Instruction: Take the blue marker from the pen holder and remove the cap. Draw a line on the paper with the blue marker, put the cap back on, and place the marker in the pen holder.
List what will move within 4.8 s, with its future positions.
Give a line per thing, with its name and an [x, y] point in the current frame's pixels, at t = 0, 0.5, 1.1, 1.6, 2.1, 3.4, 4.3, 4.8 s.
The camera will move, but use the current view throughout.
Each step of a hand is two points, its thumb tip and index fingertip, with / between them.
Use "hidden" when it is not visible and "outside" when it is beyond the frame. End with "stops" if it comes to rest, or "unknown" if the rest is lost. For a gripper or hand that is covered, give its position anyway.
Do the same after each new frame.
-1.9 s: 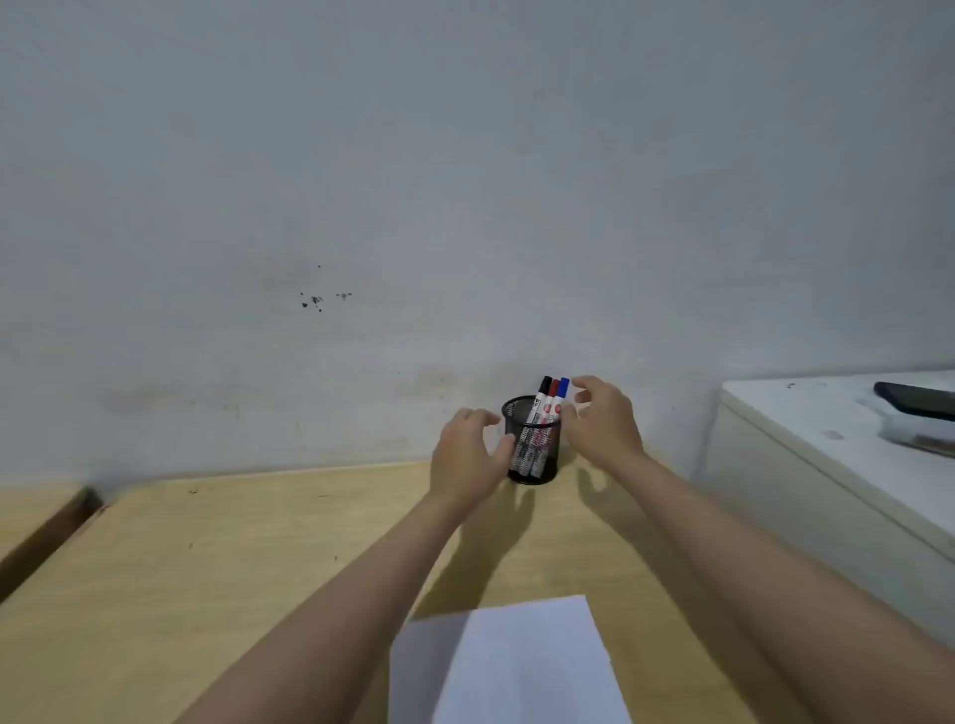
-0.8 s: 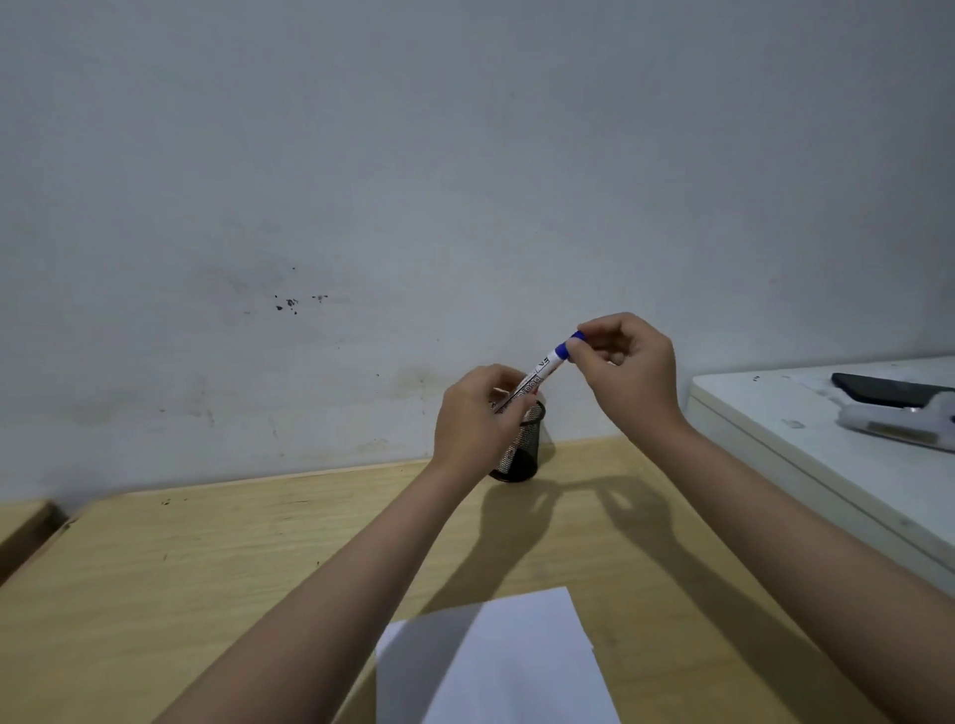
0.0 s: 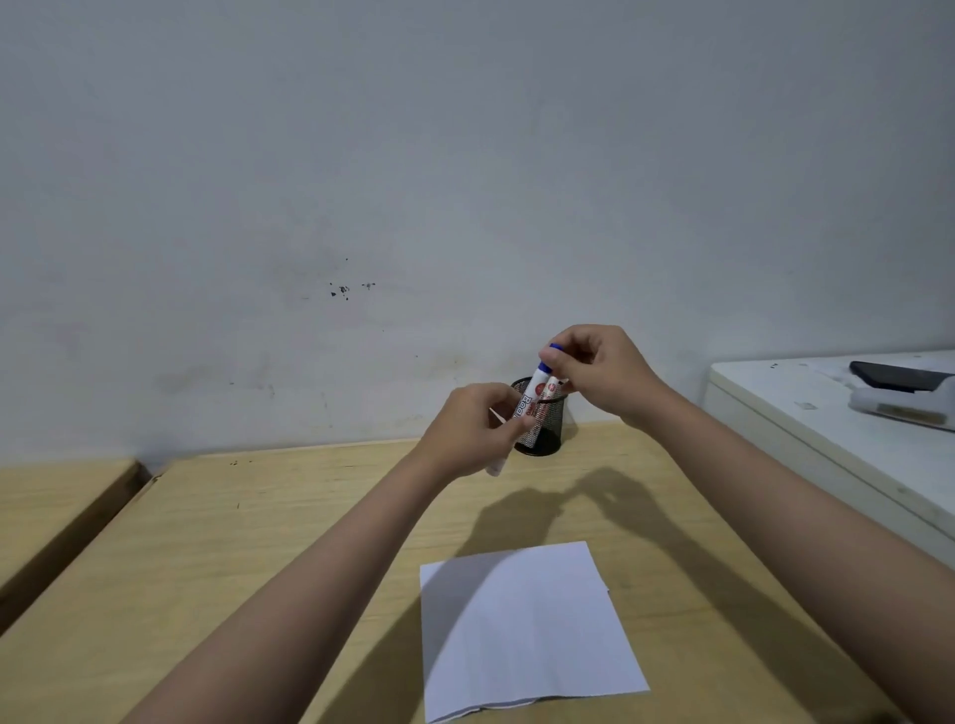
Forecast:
blue whiteboard marker: [524, 409] [512, 410] [548, 381] [543, 358] [544, 383] [486, 531] [497, 522] [513, 495]
blue marker cap: [551, 358] [519, 350] [506, 379] [488, 390] [429, 464] [423, 516] [423, 516] [431, 513]
left hand: [527, 417]/[527, 415] [526, 422]/[518, 416] [508, 379]/[499, 377] [502, 395]/[493, 387] [423, 462]/[436, 453] [441, 592]/[426, 569] [435, 568]/[414, 544] [427, 511]/[430, 510]
right hand: [544, 352]/[543, 362] [518, 364]/[519, 374] [520, 376]/[519, 370] [516, 352]/[513, 376] [517, 386]/[522, 404] [438, 532]/[463, 540] [456, 501]/[467, 518] [477, 472]/[495, 489]

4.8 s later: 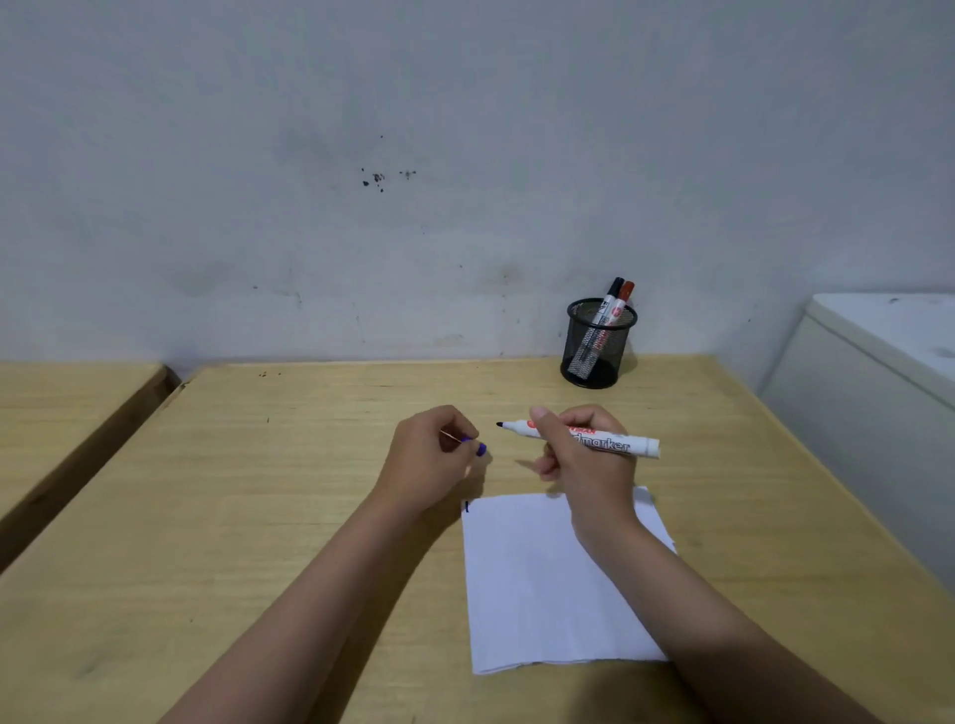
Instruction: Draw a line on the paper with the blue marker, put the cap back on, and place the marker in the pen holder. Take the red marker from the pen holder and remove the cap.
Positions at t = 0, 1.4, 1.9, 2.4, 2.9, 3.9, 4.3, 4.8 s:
blue whiteboard marker: [580, 437] [602, 367] [647, 264] [612, 329] stops
red whiteboard marker: [604, 330] [604, 330] [604, 330] [604, 330] [600, 311] [641, 341] [642, 364] [645, 389]
blue marker cap: [476, 446] [557, 351] [684, 210] [633, 290] stops
red marker cap: [627, 290] [627, 290] [627, 290] [627, 290] [611, 281] [549, 331] [533, 380] [465, 428]
left hand: [471, 443]/[475, 442] [545, 334]/[535, 327] [606, 303]/[579, 283] [608, 318]/[584, 302] [612, 316]/[585, 302] [579, 334]/[575, 322] [543, 379]/[549, 376] [469, 434]/[476, 424]
right hand: [535, 407]/[555, 427] [577, 373]/[568, 317] [654, 233]/[684, 197] [617, 301]/[647, 268] [606, 281]/[612, 277] [611, 324]/[603, 346] [579, 344]/[573, 371] [582, 383]/[585, 406]

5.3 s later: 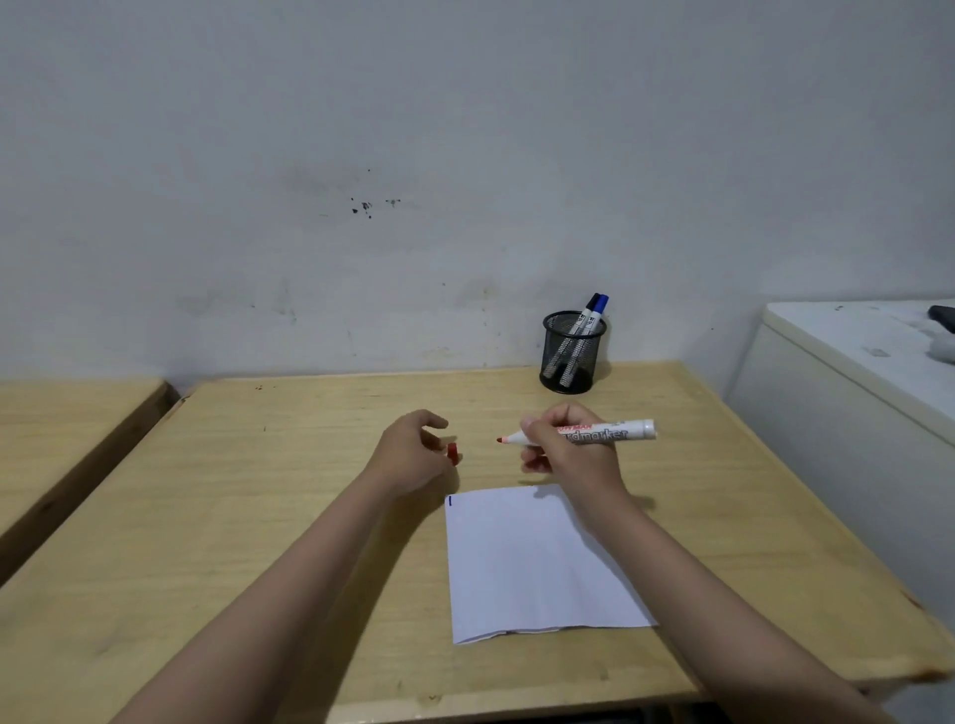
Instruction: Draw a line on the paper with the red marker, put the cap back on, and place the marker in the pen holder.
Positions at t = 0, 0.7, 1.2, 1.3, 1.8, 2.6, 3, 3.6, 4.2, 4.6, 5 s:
red whiteboard marker: [579, 434] [509, 470] [502, 468] [503, 468] [522, 465] [563, 423] [563, 413] [524, 370] [584, 304] [615, 257] [615, 269]
red marker cap: [452, 452] [450, 453] [450, 453] [450, 453] [450, 453] [469, 419] [482, 416] [470, 380] [557, 296] [615, 233] [632, 249]
left hand: [446, 462]/[446, 432] [471, 529]/[453, 499] [470, 525]/[453, 500] [468, 524]/[452, 499] [469, 527]/[448, 496] [466, 424]/[464, 419] [480, 423]/[480, 415] [472, 380]/[471, 377] [558, 289]/[553, 284] [577, 271]/[574, 272] [574, 321]/[551, 309]
right hand: [523, 420]/[540, 433] [463, 465]/[490, 478] [460, 470]/[484, 481] [461, 470]/[485, 480] [474, 456]/[497, 471] [518, 393]/[533, 419] [513, 386]/[538, 410] [519, 353]/[515, 399] [571, 317]/[572, 277] [612, 260]/[627, 223] [620, 269]/[634, 240]

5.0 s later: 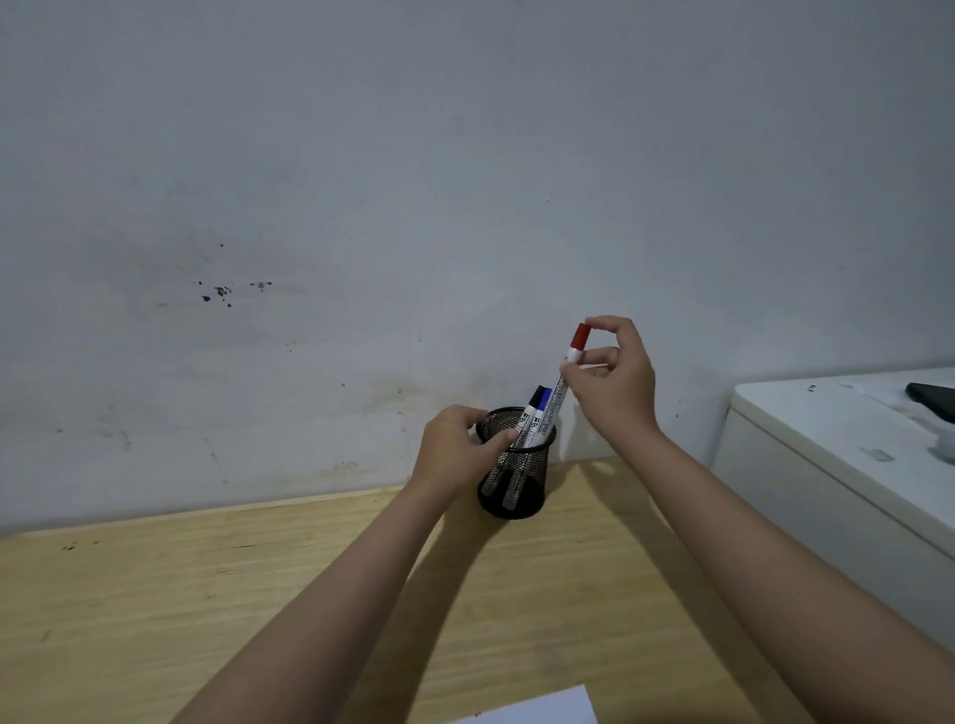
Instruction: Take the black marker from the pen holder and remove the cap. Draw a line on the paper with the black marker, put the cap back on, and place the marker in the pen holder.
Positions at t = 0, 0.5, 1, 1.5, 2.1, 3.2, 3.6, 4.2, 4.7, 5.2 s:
red whiteboard marker: [561, 385] [535, 445] stops
black whiteboard marker: [515, 440] [515, 440] [507, 431] [495, 414] [433, 524] [519, 638] [495, 660] outside outside outside
red marker cap: [580, 336] [552, 397] hidden hidden [543, 394] stops
black marker cap: [537, 396] [537, 396] [522, 390] [497, 365] [353, 490] [340, 660] [352, 675] [340, 702] stops
left hand: [514, 429]/[486, 410] [514, 428]/[488, 415] [514, 430]/[488, 415] [494, 398]/[479, 367] [388, 502]/[357, 494] [327, 652]/[350, 626] [357, 690]/[356, 630] outside outside outside
right hand: [568, 363]/[582, 326] [540, 415]/[555, 385] [520, 388]/[524, 384] [502, 371]/[505, 351] [444, 548]/[460, 558] [425, 611]/[429, 647] [410, 656]/[427, 686] [352, 709]/outside [354, 717]/outside outside

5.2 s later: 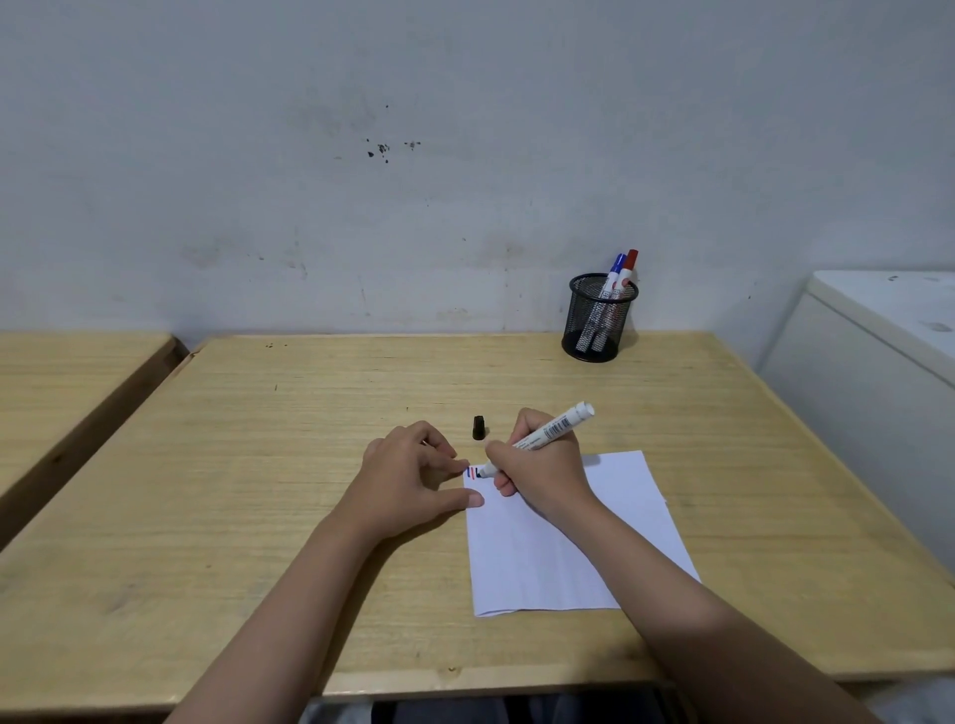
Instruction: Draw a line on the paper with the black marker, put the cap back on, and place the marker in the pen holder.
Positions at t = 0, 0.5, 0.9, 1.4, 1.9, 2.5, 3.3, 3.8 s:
black whiteboard marker: [536, 439] [566, 436] [594, 409] [626, 383] [616, 358] [549, 312] [674, 224] [619, 302]
black marker cap: [479, 427] [479, 427] [480, 427] [519, 372] [522, 359] [494, 303] [711, 173] [637, 263]
left hand: [484, 495]/[472, 466] [475, 451]/[458, 434] [480, 430]/[490, 424] [509, 379]/[519, 367] [517, 369]/[526, 355] [504, 307]/[497, 290] [602, 273]/[584, 264] [601, 290]/[580, 280]
right hand: [494, 448]/[518, 451] [520, 403]/[532, 426] [564, 368]/[565, 395] [595, 340]/[593, 378] [583, 324]/[594, 363] [542, 297]/[553, 343] [678, 193]/[716, 165] [623, 271]/[641, 259]

